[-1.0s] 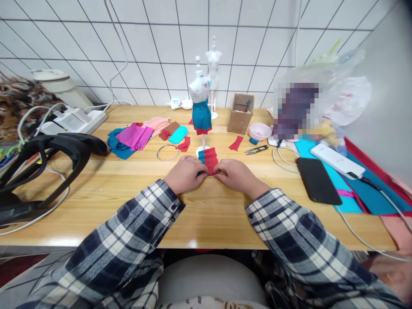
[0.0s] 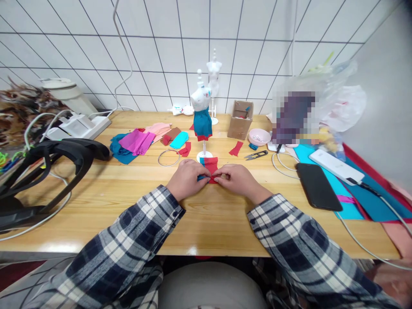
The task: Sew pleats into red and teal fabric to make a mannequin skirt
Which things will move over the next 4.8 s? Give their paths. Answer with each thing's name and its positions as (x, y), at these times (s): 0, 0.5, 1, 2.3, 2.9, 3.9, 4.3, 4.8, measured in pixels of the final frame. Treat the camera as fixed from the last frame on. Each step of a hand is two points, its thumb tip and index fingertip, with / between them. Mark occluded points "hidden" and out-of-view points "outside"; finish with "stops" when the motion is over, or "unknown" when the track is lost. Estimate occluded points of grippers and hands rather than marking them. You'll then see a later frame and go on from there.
red and teal fabric strip: (209, 168) (209, 168) (224, 197) (222, 194) (220, 194) (220, 196) (218, 189) (218, 187)
left hand: (209, 178)/(210, 178) (211, 179)/(212, 173) (203, 171)/(203, 171) (215, 175)/(214, 173) (212, 174)/(214, 175) (218, 174)/(215, 174) (215, 172)/(214, 173) (217, 176)/(215, 170)
right hand: (215, 179)/(212, 177) (218, 176)/(215, 177) (225, 178)/(223, 179) (225, 173)/(220, 173) (225, 175)/(221, 174) (224, 175)/(223, 177) (224, 169)/(220, 164) (223, 168)/(221, 168)

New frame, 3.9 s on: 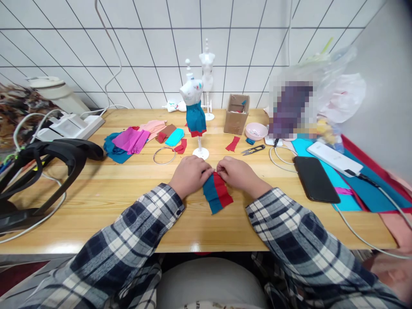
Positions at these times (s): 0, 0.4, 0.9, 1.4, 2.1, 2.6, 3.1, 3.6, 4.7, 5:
red and teal fabric strip: (217, 192) (215, 186) (214, 184) (205, 169) (204, 164) (207, 163) (206, 162) (210, 165) (208, 166) (220, 185)
left hand: (214, 171)/(211, 171) (211, 169)/(210, 170) (213, 172)/(211, 166) (193, 157)/(193, 145) (212, 180)/(208, 181) (211, 180)/(210, 180) (209, 181)/(216, 180) (212, 183)/(210, 184) (213, 175)/(212, 170) (203, 199)/(209, 209)
right hand: (221, 172)/(220, 174) (220, 166)/(217, 160) (219, 164)/(217, 165) (217, 175)/(214, 175) (219, 177)/(213, 176) (222, 176)/(219, 179) (219, 176)/(219, 179) (222, 172)/(216, 169) (217, 172)/(214, 172) (223, 165)/(223, 165)

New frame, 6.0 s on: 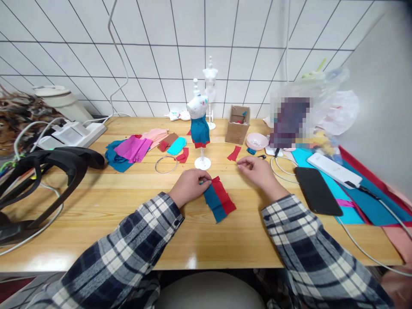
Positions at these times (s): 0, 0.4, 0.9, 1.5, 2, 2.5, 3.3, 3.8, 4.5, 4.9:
red and teal fabric strip: (219, 199) (218, 196) (216, 195) (213, 192) stops
right hand: (238, 167)/(236, 165) (236, 168)/(233, 166) (240, 165)/(235, 162) (224, 170)/(223, 170) (217, 174)/(215, 174) (216, 175)/(213, 175) (216, 179)/(210, 177) (216, 176)/(212, 179) stops

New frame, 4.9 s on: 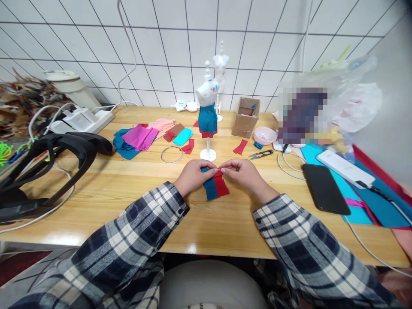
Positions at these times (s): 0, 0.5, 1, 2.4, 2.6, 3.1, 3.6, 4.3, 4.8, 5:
red and teal fabric strip: (215, 184) (221, 177) (219, 183) (219, 186) (219, 186) (220, 187) (221, 180) (217, 185) (218, 186) (220, 186)
left hand: (219, 171)/(218, 172) (226, 190)/(224, 182) (222, 168)/(221, 156) (215, 172)/(218, 173) (215, 172)/(218, 172) (218, 167)/(218, 164) (219, 177)/(217, 169) (218, 174)/(217, 168) (216, 171)/(215, 171) (217, 173)/(217, 168)
right hand: (221, 170)/(219, 168) (228, 165)/(226, 165) (227, 166)/(226, 166) (233, 174)/(229, 177) (232, 170)/(228, 173) (226, 170)/(224, 171) (226, 170)/(223, 170) (227, 172)/(224, 169) (227, 173)/(223, 171) (228, 171)/(224, 172)

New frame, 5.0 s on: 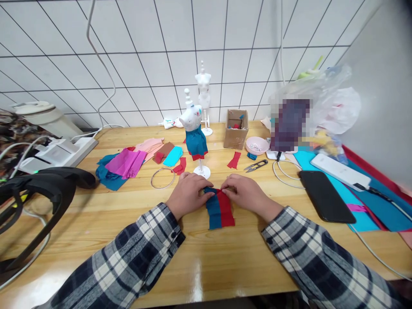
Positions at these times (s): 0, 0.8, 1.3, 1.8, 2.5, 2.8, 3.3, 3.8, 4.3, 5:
red and teal fabric strip: (220, 209) (224, 207) (220, 211) (219, 203) (218, 202) (217, 202) stops
left hand: (214, 194)/(213, 188) (214, 192)/(212, 194) (216, 189)/(213, 190) (213, 191)/(211, 192) (218, 193)/(216, 189) (216, 191)/(215, 186) (217, 189)/(215, 182) (217, 189)/(215, 181) (215, 186)/(212, 186) (216, 192)/(215, 173)
right hand: (225, 190)/(222, 191) (223, 194)/(219, 189) (225, 191)/(222, 192) (221, 189)/(219, 184) (222, 189)/(217, 188) (222, 189)/(217, 185) (224, 187)/(219, 185) (221, 186)/(219, 184) (219, 189)/(216, 182) (222, 183)/(224, 184)

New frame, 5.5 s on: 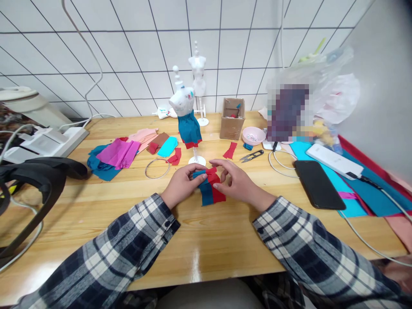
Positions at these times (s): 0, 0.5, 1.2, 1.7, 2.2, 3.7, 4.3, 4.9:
red and teal fabric strip: (210, 186) (212, 187) (206, 189) (205, 200) (208, 204) (204, 195) (204, 191) (208, 185)
left hand: (208, 176)/(207, 170) (212, 183)/(208, 170) (209, 181)/(207, 177) (207, 188)/(206, 185) (211, 188)/(205, 187) (208, 184)/(204, 183) (207, 182)/(205, 180) (202, 180)/(210, 172)
right hand: (215, 184)/(210, 162) (218, 177)/(217, 176) (219, 181)/(213, 178) (216, 186)/(214, 185) (217, 188)/(216, 187) (214, 183)/(212, 180) (216, 182)/(212, 176) (221, 178)/(215, 174)

